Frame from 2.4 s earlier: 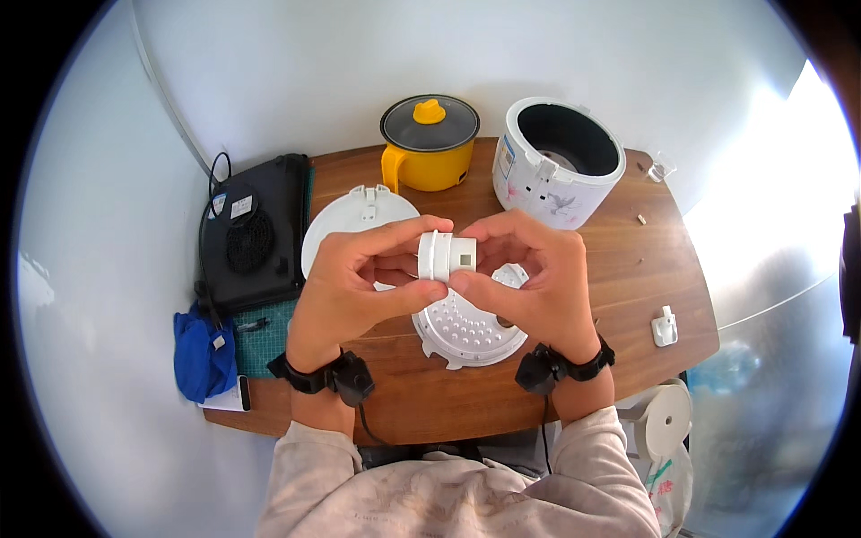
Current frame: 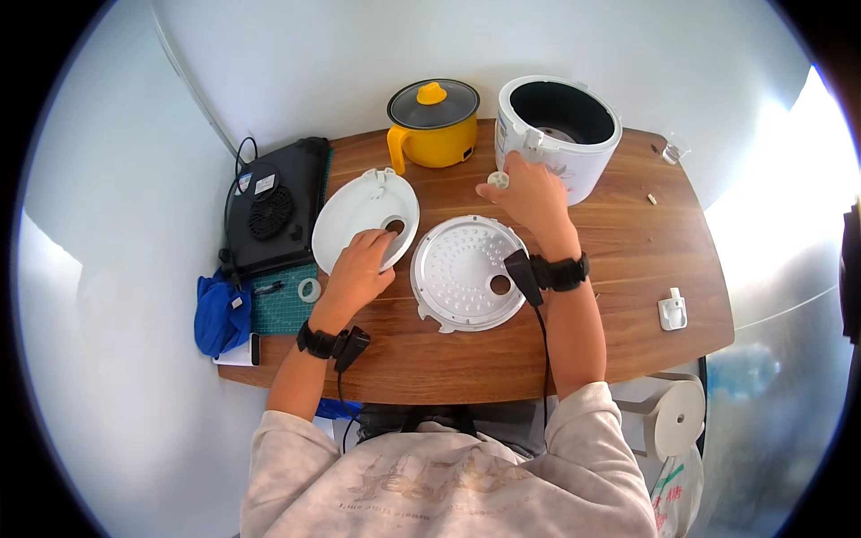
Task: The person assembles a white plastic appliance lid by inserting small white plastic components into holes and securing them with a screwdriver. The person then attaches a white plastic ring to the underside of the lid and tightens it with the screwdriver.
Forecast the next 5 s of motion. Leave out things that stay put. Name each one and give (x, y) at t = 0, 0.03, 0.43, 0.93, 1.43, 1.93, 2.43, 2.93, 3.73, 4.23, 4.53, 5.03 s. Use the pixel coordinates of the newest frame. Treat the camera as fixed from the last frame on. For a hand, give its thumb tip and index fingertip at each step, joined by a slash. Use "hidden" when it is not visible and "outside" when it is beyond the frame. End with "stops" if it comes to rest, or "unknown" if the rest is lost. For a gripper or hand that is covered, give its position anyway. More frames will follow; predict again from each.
small white plastic steam valve: (499, 180) (498, 182) (495, 206) stops
white plastic rice cooker outer lid: (365, 223) (364, 225) (373, 255) (385, 301) (384, 318) (389, 324) (382, 325) (382, 342) (373, 352) (417, 366) (439, 370) (440, 375)
gray-handled screwdriver: hidden hidden hidden (566, 295) (566, 295) (566, 295) (566, 295) (566, 295) (566, 295) (566, 295) (566, 295) (576, 280)
small metal screw: hidden hidden (597, 296) (597, 296) (597, 296) (595, 297) (591, 314) (558, 328) (562, 331) (614, 312) (623, 309) (572, 303)
left hand: (387, 268)/(392, 235) (388, 269)/(392, 236) (403, 307)/(402, 266) (410, 364)/(411, 321) (405, 391)/(410, 342) (396, 380)/(398, 341) (346, 310)/(337, 276) (328, 333)/(322, 303) (332, 326)/(333, 314) (370, 345)/(371, 327) (391, 349)/(395, 328) (394, 348)/(397, 329)
right hand: (483, 188)/(509, 175) (485, 189)/(509, 176) (488, 204)/(504, 200) (552, 240)/(560, 230) (610, 313)/(615, 301) (601, 301)/(601, 294) (595, 320)/(599, 313) (563, 333)/(567, 328) (567, 342)/(566, 332) (620, 312)/(622, 306) (628, 307)/(632, 301) (576, 308)/(581, 299)

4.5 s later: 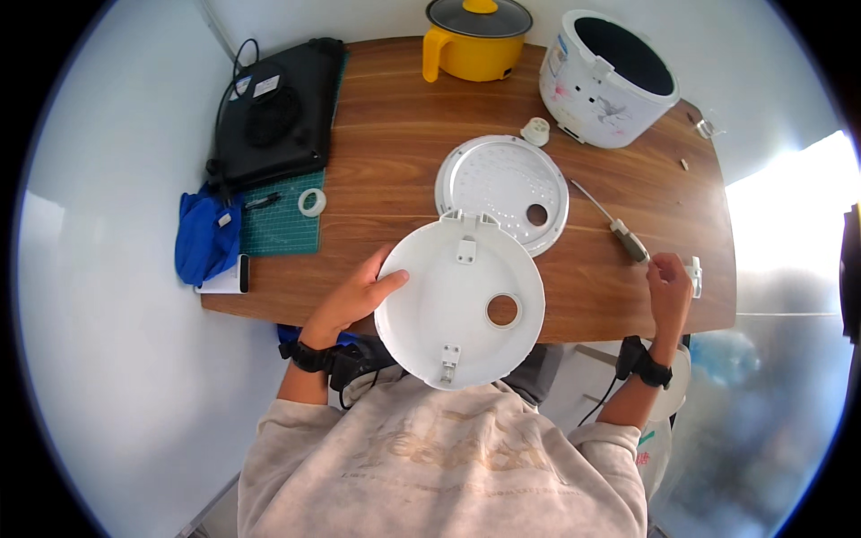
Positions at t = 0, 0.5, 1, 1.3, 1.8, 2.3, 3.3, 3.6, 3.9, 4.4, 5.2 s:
white plastic rice cooker outer lid: (459, 303) (456, 308) (452, 306) (452, 305) (451, 308) (453, 308) (475, 316) (474, 315) (475, 315) (475, 316) (478, 322)
small metal screw: (650, 265) (603, 248) stops
small metal screw: (683, 203) (683, 203) (683, 203) (680, 203) (661, 227) (609, 233) (485, 272) (479, 268) (482, 275) (484, 273) (490, 282)
left hand: (406, 274)/(408, 251) (409, 273)/(411, 252) (404, 273)/(406, 252) (406, 271)/(409, 252) (406, 271)/(407, 250) (406, 272)/(406, 250) (434, 308)/(430, 274) (437, 308)/(430, 275) (437, 307)/(431, 274) (438, 311)/(433, 275) (440, 317)/(435, 277)
right hand: (652, 264)/(656, 259) (604, 254)/(610, 246) (683, 205)/(683, 201) (676, 203)/(679, 202) (635, 221)/(623, 216) (590, 239)/(587, 231) (493, 283)/(494, 280) (492, 282)/(495, 278) (498, 284)/(495, 274) stops

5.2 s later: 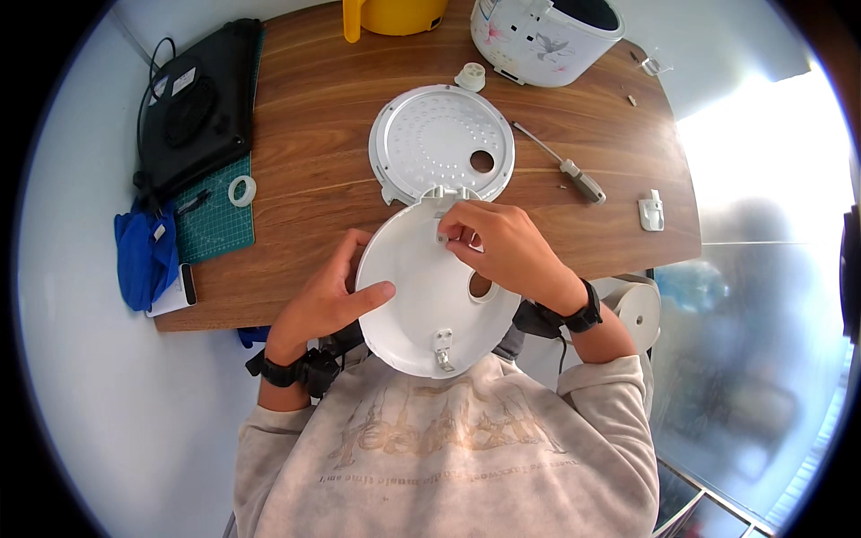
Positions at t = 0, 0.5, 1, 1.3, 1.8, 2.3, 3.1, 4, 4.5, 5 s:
small metal screw: (443, 239) (442, 240) (444, 241) (445, 242) (447, 241) (443, 245) (434, 241) (639, 174) (623, 183) (621, 189)
left hand: (395, 287)/(383, 245) (396, 293)/(386, 245) (396, 293)/(385, 246) (396, 293)/(387, 247) (394, 286)/(383, 248) (397, 298)/(387, 249) (387, 282)/(382, 243) (380, 269)/(383, 241) (378, 229)/(387, 216) (383, 240)/(388, 215)
right hand: (452, 244)/(452, 235) (450, 246)/(452, 239) (455, 251)/(456, 243) (454, 251)/(457, 242) (457, 248)/(460, 242) (452, 251)/(454, 247) (447, 256)/(450, 251) (637, 171)/(640, 169) (626, 181)/(627, 175) (569, 196)/(568, 185)

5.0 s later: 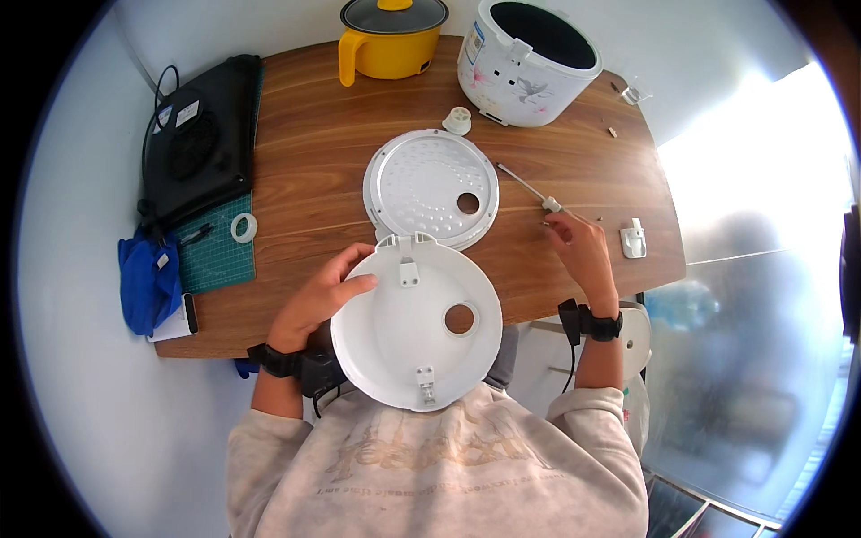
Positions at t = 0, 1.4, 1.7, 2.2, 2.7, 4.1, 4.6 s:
white plastic rice cooker outer lid: (417, 324) (468, 307) (489, 286) (483, 286) (480, 283) stops
small metal screw: (543, 223) (515, 294) (525, 273) (514, 267) (502, 264) stops
left hand: (376, 278)/(381, 254) (465, 261)/(444, 245) (503, 245)/(473, 227) (505, 246)/(469, 226) (500, 238)/(465, 222) stops
right hand: (551, 231)/(550, 220) (509, 286)/(509, 276) (511, 269)/(524, 263) (502, 258)/(516, 258) (501, 258)/(505, 248) stops

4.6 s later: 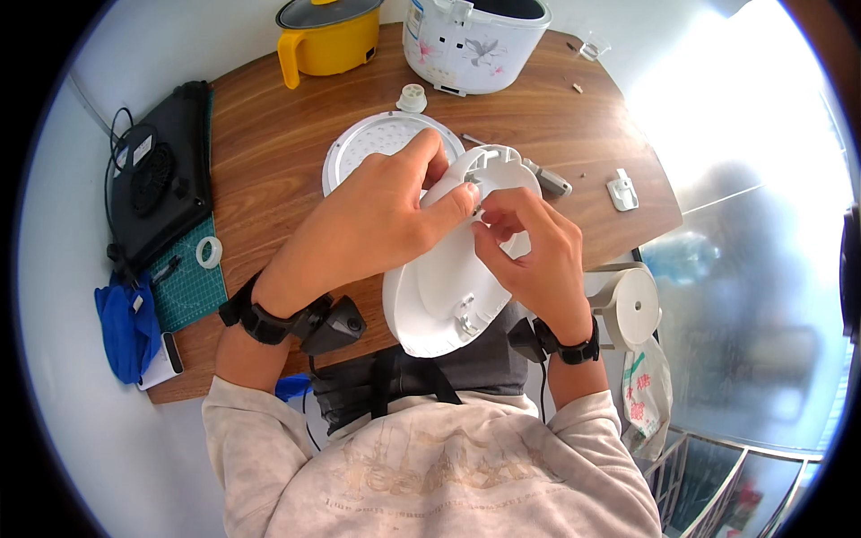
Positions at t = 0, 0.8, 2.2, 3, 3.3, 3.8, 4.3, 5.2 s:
white plastic rice cooker outer lid: (457, 253) (459, 256) (453, 229) (444, 232) (446, 231) (443, 231) (441, 235) (441, 238)
gray-handled screwdriver: (526, 164) (526, 164) (526, 164) (538, 169) (585, 186) (549, 245) (541, 250) (549, 252)
small metal screw: (476, 218) (478, 217) (451, 192) (440, 191) stops
left hand: (470, 196)/(430, 190) (474, 201)/(432, 191) (420, 180)/(422, 147) (426, 166)/(425, 144) (431, 164)/(431, 142) (434, 162)/(438, 148) stops
right hand: (476, 224)/(487, 220) (478, 224)/(483, 216) (551, 189)/(553, 186) (544, 193)/(562, 180) (584, 210)/(584, 196) (558, 264)/(565, 235) (554, 268)/(558, 237) (561, 271)/(565, 240)

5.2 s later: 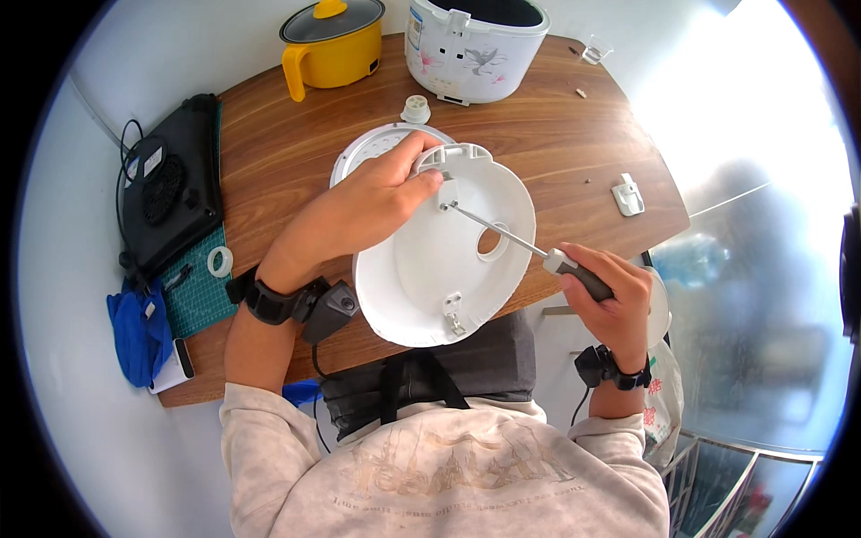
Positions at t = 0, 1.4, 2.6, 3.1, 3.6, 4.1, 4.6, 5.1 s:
white plastic rice cooker outer lid: (444, 247) (463, 216) (457, 129) (253, 76) (217, 77) (206, 89) (219, 93) (241, 95)
round dimpled inner lid with white rim: (387, 167) (387, 167) (387, 167) (387, 167) (401, 188) (460, 209) (487, 200) (488, 201)
gray-handled screwdriver: (552, 260) (552, 276) (592, 250) (561, 253) (436, 241) (511, 249) (573, 207) (504, 251)
small metal screw: (444, 206) (451, 194) (413, 115) (218, 86) (170, 90) (162, 90) (174, 87) (195, 82)
left hand: (439, 175)/(443, 163) (437, 191)/(449, 123) (361, 102)/(351, 45) (165, 110)/(143, 66) (134, 104)/(113, 65) (119, 122)/(94, 91) (132, 118)/(107, 80) (148, 112)/(126, 73)
right hand: (564, 278)/(567, 247) (554, 300)/(563, 267) (588, 263)/(580, 257) (556, 269)/(562, 256) (447, 254)/(444, 223) (512, 263)/(515, 241) (552, 227)/(560, 219) (504, 267)/(507, 248)

